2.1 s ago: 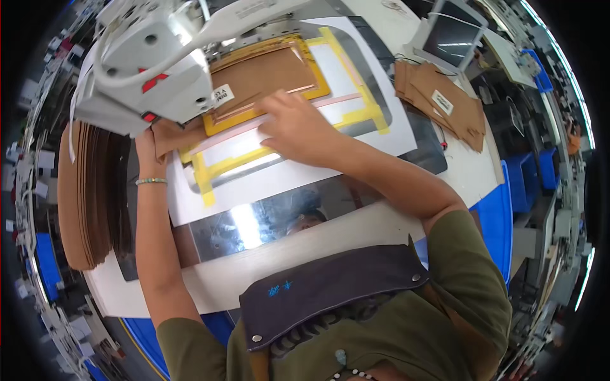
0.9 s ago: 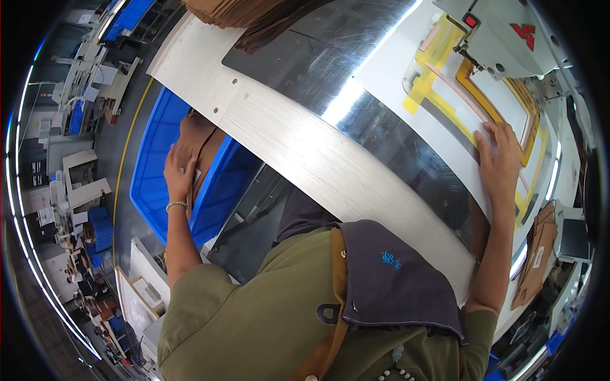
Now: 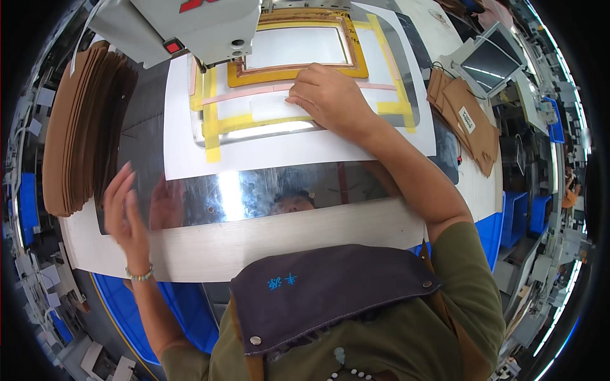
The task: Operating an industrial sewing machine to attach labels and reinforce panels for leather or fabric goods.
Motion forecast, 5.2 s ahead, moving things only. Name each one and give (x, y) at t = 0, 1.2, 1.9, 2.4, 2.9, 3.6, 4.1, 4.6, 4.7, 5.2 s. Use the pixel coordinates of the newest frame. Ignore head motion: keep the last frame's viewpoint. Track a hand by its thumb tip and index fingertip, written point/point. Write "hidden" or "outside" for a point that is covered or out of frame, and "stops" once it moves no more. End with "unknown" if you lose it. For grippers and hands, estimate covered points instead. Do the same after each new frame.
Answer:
large brown fabric panel: hidden hidden hidden hidden hidden (62, 127) (46, 130) (156, 114) stops
left hand: (130, 192)/(132, 173) (235, 116)/(229, 87) (231, 115)/(228, 85) (235, 113)/(229, 86) (240, 115)/(231, 86) (70, 117)/(70, 115) (49, 104)/(46, 101) (151, 165)/(157, 144) (142, 174)/(144, 158) (115, 188)/(115, 170)
right hand: (290, 102)/(297, 97) (269, 69)/(281, 68) (341, 62)/(337, 59) (341, 40)/(340, 40) (249, 62)/(238, 67) (347, 46)/(336, 44) (347, 46)/(335, 45) (253, 116)/(240, 107) (244, 120)/(238, 115) (240, 114)/(239, 113)

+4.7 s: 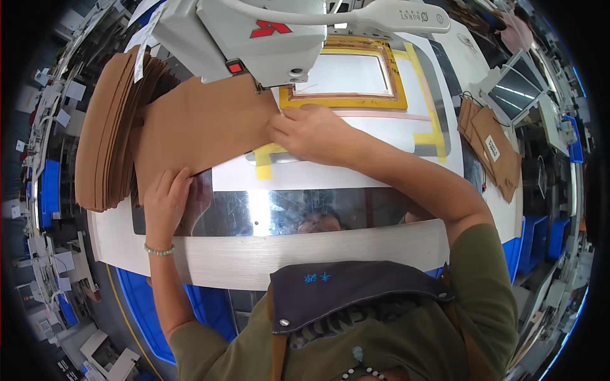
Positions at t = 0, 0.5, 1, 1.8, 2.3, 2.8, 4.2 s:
large brown fabric panel: (205, 126) (207, 124) (337, 74) (354, 80) (352, 79) (353, 79) (362, 79)
brown pocket piece with white label: (496, 148) (496, 148) (496, 148) (496, 148) (496, 148) (496, 148) (350, 70)
left hand: (185, 182)/(189, 167) (153, 191)/(155, 175) (243, 121)/(251, 107) (252, 133)/(261, 103) (243, 131)/(248, 113) (242, 133)/(249, 113) (276, 165)/(285, 152)
right hand: (290, 141)/(285, 135) (287, 135)/(287, 133) (419, 119)/(419, 118) (419, 130)/(423, 110) (415, 134)/(418, 111) (417, 134)/(420, 111) (357, 64)/(350, 61)

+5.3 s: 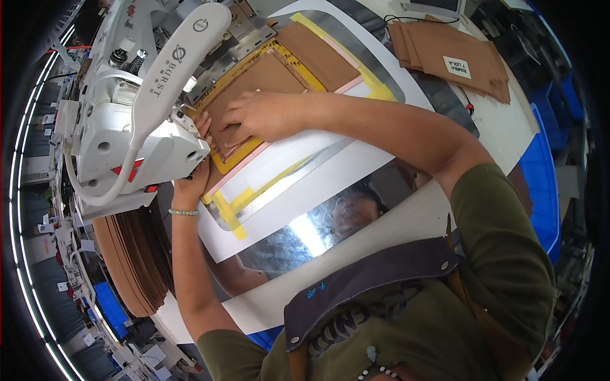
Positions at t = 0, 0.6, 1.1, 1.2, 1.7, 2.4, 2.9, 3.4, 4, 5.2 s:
large brown fabric panel: (272, 93) (272, 93) (272, 93) (272, 93) (272, 122) (287, 142) (279, 140) (266, 144) (249, 162) (213, 204)
brown pocket piece with white label: (259, 103) (251, 104) (252, 102) (254, 103) (262, 124) (280, 138) (276, 143) (266, 147) (247, 162) (207, 203)
left hand: (210, 140)/(210, 120) (196, 134)/(197, 112) (196, 135)/(201, 114) (203, 137)/(206, 118) (183, 162)/(186, 157) (214, 188)/(214, 173) (269, 184)/(267, 152) (272, 180)/(269, 152) (276, 177)/(270, 149) (238, 181)/(230, 159)
right hand: (257, 139)/(233, 146) (251, 132)/(229, 144) (248, 136)/(230, 146) (239, 130)/(221, 137) (248, 134)/(229, 141) (303, 112)/(286, 106) (318, 116)/(301, 97) (319, 115)/(302, 97) (293, 134)/(279, 118) (264, 166)/(247, 147)

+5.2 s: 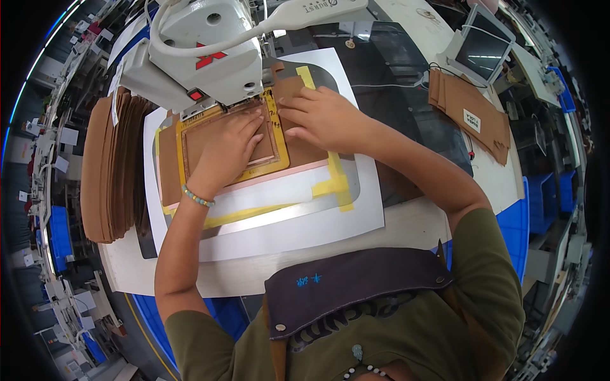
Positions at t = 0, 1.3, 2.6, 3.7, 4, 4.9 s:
large brown fabric panel: (238, 141) (231, 125) (238, 101) (286, 88) (300, 82) (177, 320)
brown pocket piece with white label: (229, 141) (225, 127) (229, 101) (281, 83) (296, 77) (185, 325)
translucent white sheet: (262, 195) (262, 195) hidden hidden hidden (324, 119)
left hand: (260, 138)/(262, 117) (246, 165)/(260, 139) (195, 117)/(196, 110) (206, 103)/(203, 104) (216, 101)/(211, 94) (190, 352)/(187, 349)
right hand: (290, 134)/(282, 113) (279, 176)/(270, 153) (287, 130)/(286, 118) (298, 136)/(295, 123) (304, 133)/(308, 123) (317, 120)/(315, 112)

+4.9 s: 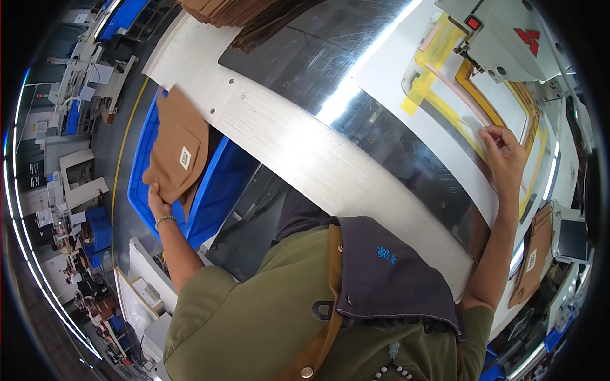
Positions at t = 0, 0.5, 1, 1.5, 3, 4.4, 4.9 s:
large brown fabric panel: (178, 143) (193, 147) stops
translucent white sheet: (491, 143) (496, 141) (524, 125) (507, 118) hidden hidden hidden
left hand: (156, 180)/(156, 175) (187, 163)/(168, 154) (186, 141)/(169, 123) (404, 97)/(423, 80) (441, 104)/(449, 75) (441, 106)/(452, 75) (446, 110)/(449, 76)
right hand: (483, 135)/(486, 129) (490, 134)/(491, 125) (523, 124)/(518, 120) (477, 97)/(479, 96) (520, 136)/(519, 132) (520, 139)/(514, 128) (516, 118)/(512, 120)

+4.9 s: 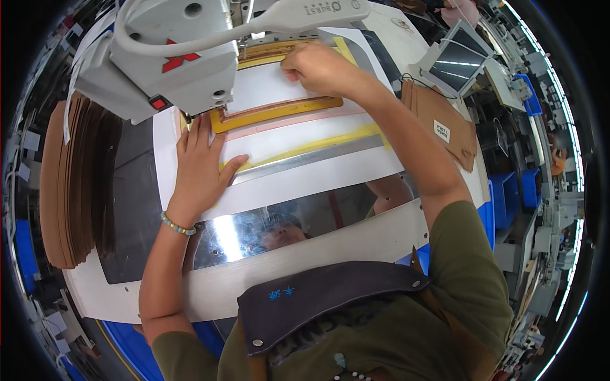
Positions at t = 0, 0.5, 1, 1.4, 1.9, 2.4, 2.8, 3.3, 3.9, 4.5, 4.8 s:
large brown fabric panel: hidden (50, 188) (52, 180) (43, 182) (143, 169) (149, 167) (159, 159) (274, 87) (278, 87) (296, 87) (295, 87)
left hand: (243, 157)/(221, 127) (199, 146)/(172, 120) (61, 169)/(60, 163) (34, 159)/(35, 160) (165, 200)/(177, 171) (126, 248)/(123, 238) (117, 236)/(117, 217) (190, 151)/(198, 133) (188, 160)/(190, 130) (193, 166)/(192, 135) (193, 166)/(193, 138)
right hand: (299, 76)/(297, 82) (285, 94)/(259, 83) (331, 82)/(318, 76) (332, 84)/(319, 79) (272, 152)/(252, 143) (224, 163)/(219, 161) (247, 151)/(246, 150) (366, 108)/(365, 104) (372, 121)/(368, 102) (362, 127)/(362, 105) (364, 125)/(363, 104)

